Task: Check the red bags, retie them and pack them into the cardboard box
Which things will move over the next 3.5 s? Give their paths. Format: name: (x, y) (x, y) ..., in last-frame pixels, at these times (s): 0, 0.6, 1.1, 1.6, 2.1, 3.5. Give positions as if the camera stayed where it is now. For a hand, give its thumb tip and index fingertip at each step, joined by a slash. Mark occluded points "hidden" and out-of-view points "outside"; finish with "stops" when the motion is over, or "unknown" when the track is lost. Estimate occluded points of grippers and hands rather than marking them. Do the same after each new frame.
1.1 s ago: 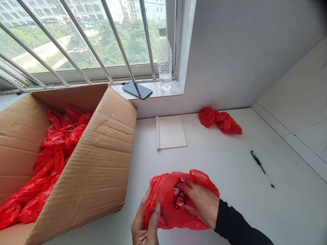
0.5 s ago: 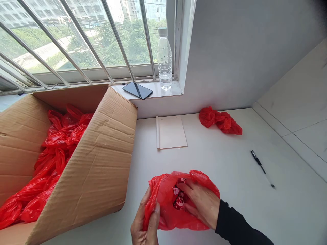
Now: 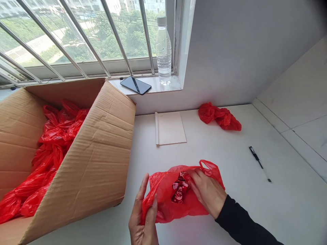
left hand: (151, 194)/(145, 178) (149, 202)/(152, 195) (154, 200)/(157, 190) (155, 198)/(152, 183) (156, 192)/(147, 176) (155, 198)/(156, 186)
right hand: (192, 181)/(185, 174) (185, 181)/(181, 184) (192, 192)/(187, 189) (189, 180)/(186, 179) (188, 178)/(187, 178) (197, 185)/(194, 187)

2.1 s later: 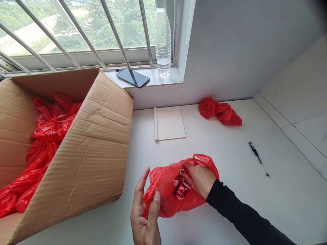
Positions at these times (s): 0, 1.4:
left hand: (154, 188)/(145, 171) (153, 194)/(154, 181)
right hand: (187, 173)/(186, 173) (195, 179)/(193, 181)

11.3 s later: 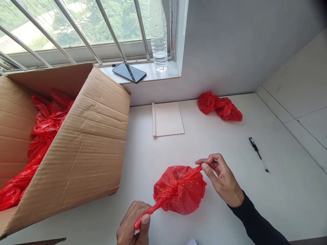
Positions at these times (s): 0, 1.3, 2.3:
left hand: (148, 216)/(156, 207) (178, 204)/(179, 184) (173, 201)/(174, 182)
right hand: (204, 165)/(207, 165) (187, 193)/(179, 177) (187, 188)/(181, 173)

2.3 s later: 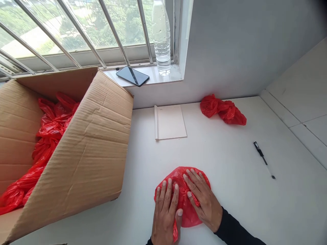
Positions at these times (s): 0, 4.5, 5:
red plastic bag of wrapped sweets: (183, 194) hidden (17, 124)
right hand: (190, 193)/(184, 177) (194, 163)/(188, 158) (200, 115)/(204, 110)

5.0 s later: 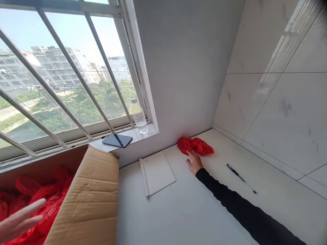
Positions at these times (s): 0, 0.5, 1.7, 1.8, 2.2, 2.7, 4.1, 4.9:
red plastic bag of wrapped sweets: (185, 145) (190, 174) outside outside outside outside outside outside
right hand: (186, 157)/(186, 152) (195, 195)/(190, 182) (205, 234)/(197, 226) (206, 238)/(196, 227) (207, 236)/(204, 234) (209, 225)/(208, 226) (208, 232)/(208, 234) (216, 209)/(211, 210)

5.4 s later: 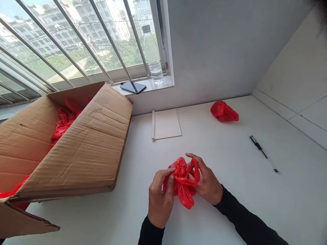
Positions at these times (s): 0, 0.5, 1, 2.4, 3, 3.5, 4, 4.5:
red plastic bag of wrapped sweets: (181, 182) (183, 180) (179, 177) (176, 177) (177, 184) (176, 181) (178, 182) (178, 183)
left hand: (172, 176)/(175, 170) (169, 175)/(171, 166) (160, 175)/(163, 167) (156, 175)/(151, 177) (156, 181)/(148, 169) (162, 178)/(151, 167) (163, 177)/(159, 176) (156, 185)/(158, 176)
right hand: (187, 175)/(186, 156) (193, 165)/(194, 155) (197, 164)/(193, 158) (199, 183)/(191, 177) (191, 191)/(188, 173) (196, 191)/(180, 188) (197, 185)/(184, 176) (194, 177)/(188, 173)

